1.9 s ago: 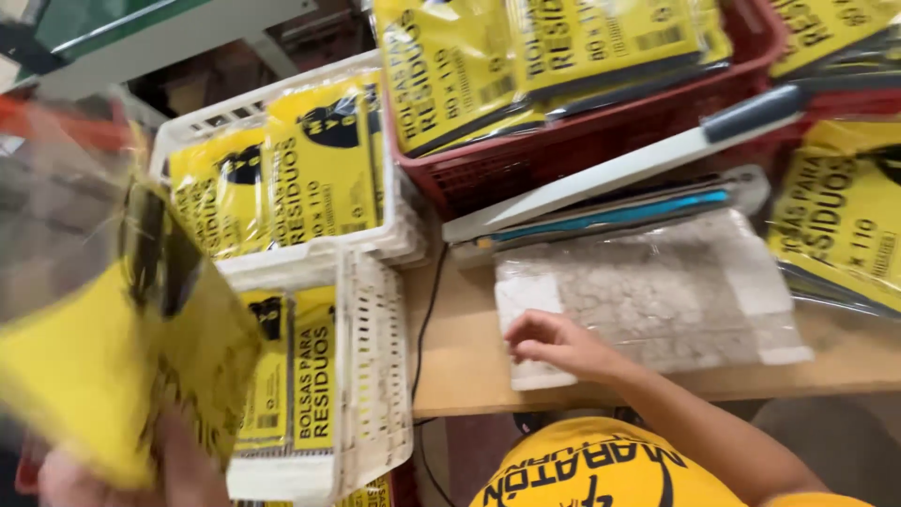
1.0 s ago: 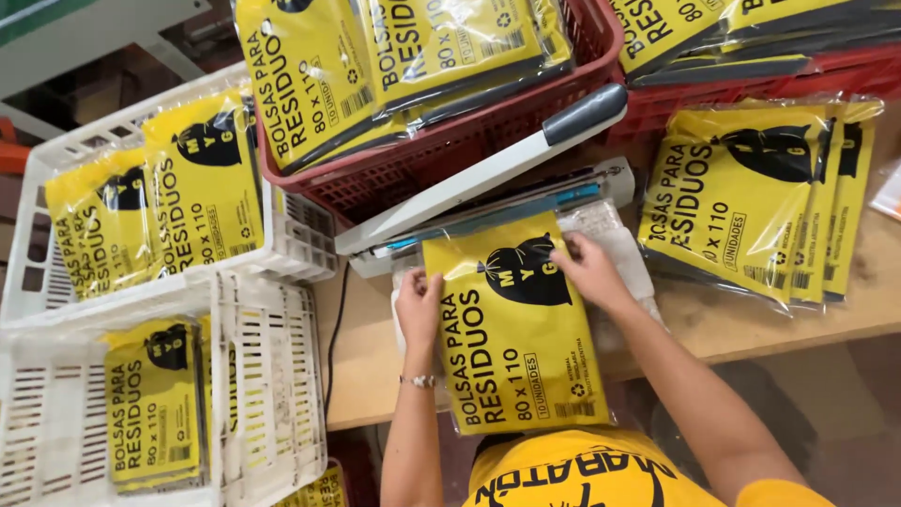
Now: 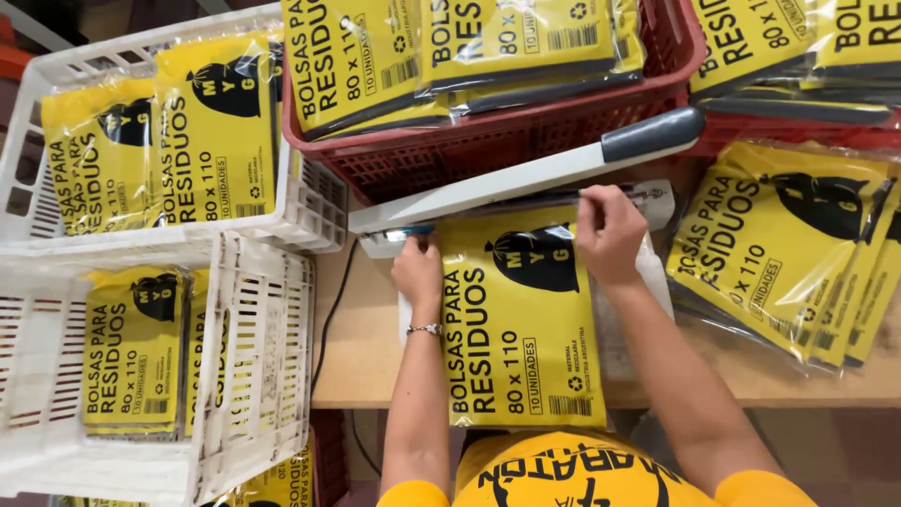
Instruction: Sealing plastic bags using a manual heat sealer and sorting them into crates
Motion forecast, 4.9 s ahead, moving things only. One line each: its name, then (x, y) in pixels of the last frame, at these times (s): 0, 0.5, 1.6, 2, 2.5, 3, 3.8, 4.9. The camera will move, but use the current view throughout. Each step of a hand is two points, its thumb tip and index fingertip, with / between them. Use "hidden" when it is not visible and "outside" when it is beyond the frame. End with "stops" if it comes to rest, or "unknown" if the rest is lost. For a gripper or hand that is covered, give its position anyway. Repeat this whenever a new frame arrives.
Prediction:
yellow pack of waste bags: (521, 317) (525, 319) (526, 325) (526, 328) (521, 320) (523, 314) (217, 123) (211, 131)
yellow pack of waste bags: (204, 349) (204, 349) (204, 349) (204, 349) (204, 349) (204, 349) (204, 349) (129, 350)
white heat sealer lever with dark grip: (528, 175) (521, 194) (517, 204) (516, 205) (513, 202) (525, 173) stops
left hand: (433, 236)/(430, 243) (438, 235)/(435, 243) (436, 243)/(436, 247) (438, 244)/(436, 247) (469, 283)/(425, 262) (461, 288)/(452, 283) (103, 390)/(110, 376) (108, 315)/(106, 310)
right hand: (583, 195)/(581, 192) (515, 169)/(541, 179) (516, 175)/(542, 184) (517, 175)/(542, 183) (517, 172)/(536, 180) (552, 241)/(558, 214) (205, 154)/(255, 96) (425, 306)/(416, 302)

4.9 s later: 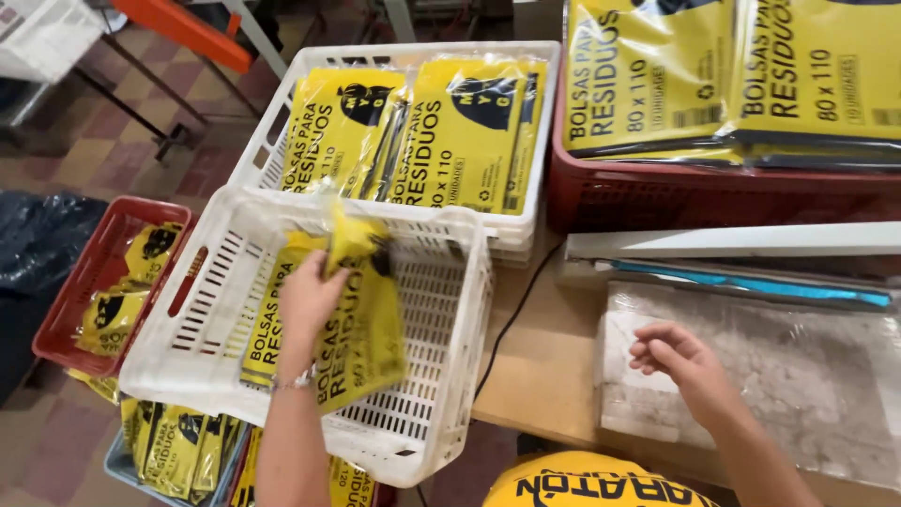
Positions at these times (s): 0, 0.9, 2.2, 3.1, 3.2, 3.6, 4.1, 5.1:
yellow pack of waste bags: (355, 310) (707, 365) (685, 381) (691, 380) (691, 380) (694, 386) (714, 389) (712, 392)
white heat sealer lever with dark grip: (788, 239) (788, 239) (788, 239) (777, 240) (773, 241) (722, 265) (721, 271) (715, 274)
left hand: (350, 273)/(342, 268) (650, 321)/(645, 321) (618, 275)/(607, 286) (620, 284)/(609, 289) (619, 283)/(608, 288) (622, 281)/(614, 288) (673, 323)/(638, 308) (693, 350)/(643, 327)
right hand: (649, 345)/(634, 338) (799, 368)/(799, 335) (768, 290)/(784, 293) (798, 221)/(816, 234) (786, 203)/(806, 212) (752, 235)/(765, 251) (741, 239)/(758, 260) (737, 240)/(753, 263)

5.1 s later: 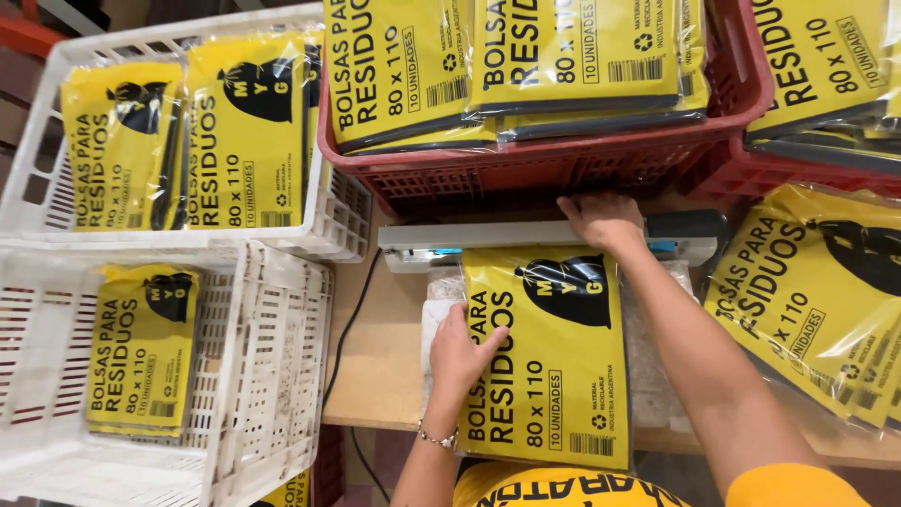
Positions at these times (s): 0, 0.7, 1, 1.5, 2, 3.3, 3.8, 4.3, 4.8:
yellow pack of waste bags: (546, 355) (548, 340) (490, 346) (391, 230) (215, 129) stops
yellow pack of waste bags: (141, 348) (141, 348) (141, 348) (141, 348) (134, 342) (202, 340) (156, 349) (546, 356) (547, 344)
white heat sealer lever with dark grip: (552, 232) (568, 203) stops
left hand: (507, 329)/(469, 309) (496, 336)/(482, 318) (434, 367)/(410, 337) (189, 465)/(174, 443) (181, 355)/(188, 353) (168, 320)/(150, 310) (138, 475)/outside (486, 309)/(484, 321) (465, 267)/(462, 269)
right hand: (556, 200)/(582, 217) (575, 210)/(578, 207) (539, 353)/(555, 314) (439, 285)/(434, 246) (278, 179)/(281, 150) (431, 351)/(424, 346) (419, 379)/(418, 315) (620, 313)/(621, 299) (611, 253)/(613, 248)

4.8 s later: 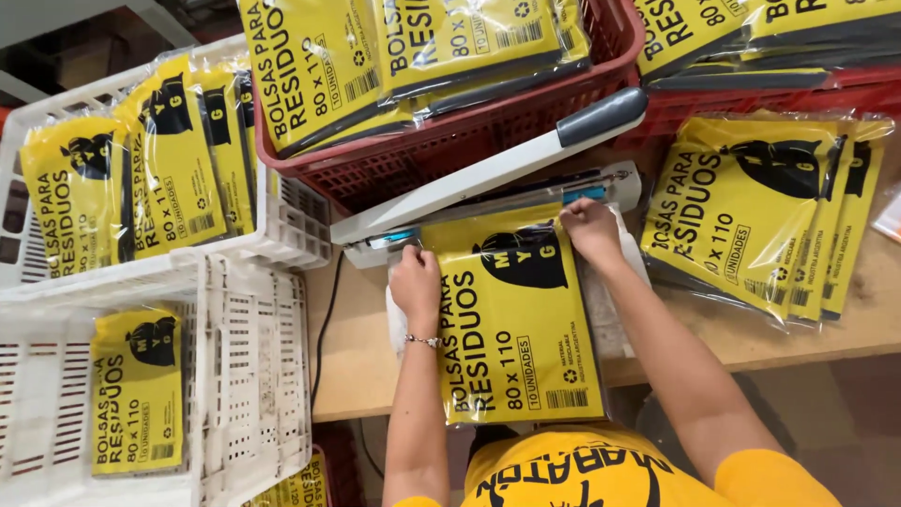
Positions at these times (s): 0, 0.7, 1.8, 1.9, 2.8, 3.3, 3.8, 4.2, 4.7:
white heat sealer lever with dark grip: (493, 169) (493, 169) (493, 169) (493, 169) (491, 203) (479, 211) (474, 214) (470, 214) (472, 207)
left hand: (425, 254)/(424, 258) (554, 313)/(541, 270) (422, 252)/(416, 250) (422, 251)/(416, 249) (422, 250)/(417, 248) (451, 301)/(421, 289) (461, 294)/(423, 281) (462, 295)/(422, 281) (466, 288)/(430, 279)
right hand: (557, 217)/(560, 213) (574, 183)/(573, 185) (562, 207)/(568, 203) (564, 205)/(570, 198) (481, 179)/(513, 188) (479, 185)/(505, 193) (478, 183)/(507, 196) (476, 181)/(501, 194) (478, 175)/(495, 177)

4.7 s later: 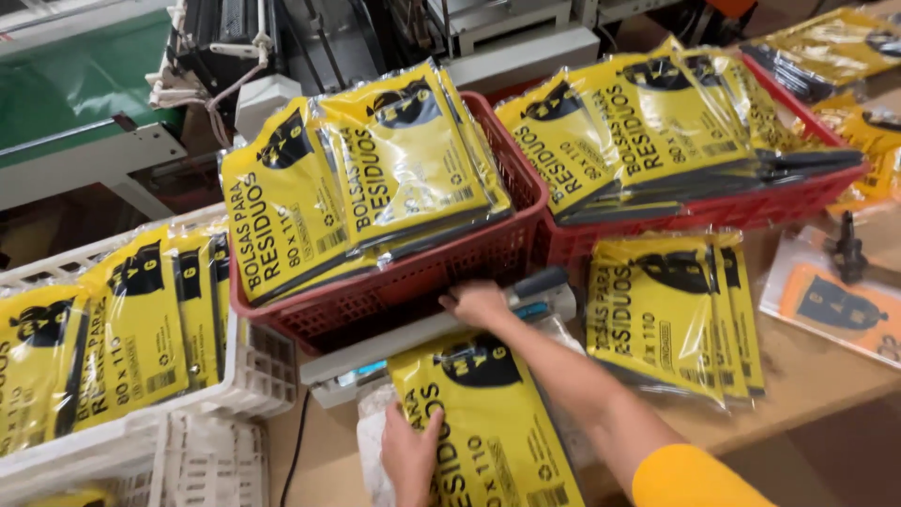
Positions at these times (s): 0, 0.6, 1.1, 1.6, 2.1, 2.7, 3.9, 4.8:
yellow pack of waste bags: (481, 430) (438, 441) (341, 398) (141, 320) stops
yellow pack of waste bags: (63, 499) (63, 499) (63, 499) outside outside outside (474, 426) (486, 426)
white heat sealer lever with dark grip: (436, 327) (457, 290) stops
left hand: (440, 407)/(404, 402) (381, 470)/(372, 474) outside outside outside outside (395, 423)/(398, 412) (386, 369)/(384, 376)
right hand: (439, 297)/(454, 297) (484, 403)/(487, 363) (383, 421)/(378, 390) (193, 311)/(215, 283) (395, 405)/(389, 388) (397, 437)/(397, 422) (510, 395)/(510, 377) (511, 319)/(508, 314)

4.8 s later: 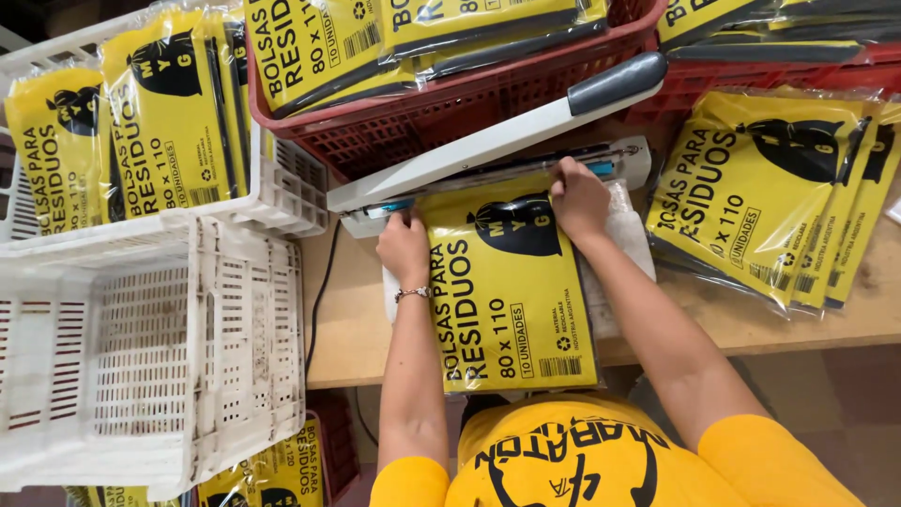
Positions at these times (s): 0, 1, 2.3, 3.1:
white heat sealer lever with dark grip: (500, 138) (498, 153) (500, 180) (499, 171)
left hand: (414, 214)/(411, 220) (417, 214)/(416, 223) (461, 244)/(427, 246) (457, 252)/(426, 247)
right hand: (558, 183)/(557, 176) (477, 129)/(502, 134) (505, 150)/(518, 161) (503, 138)/(510, 140)

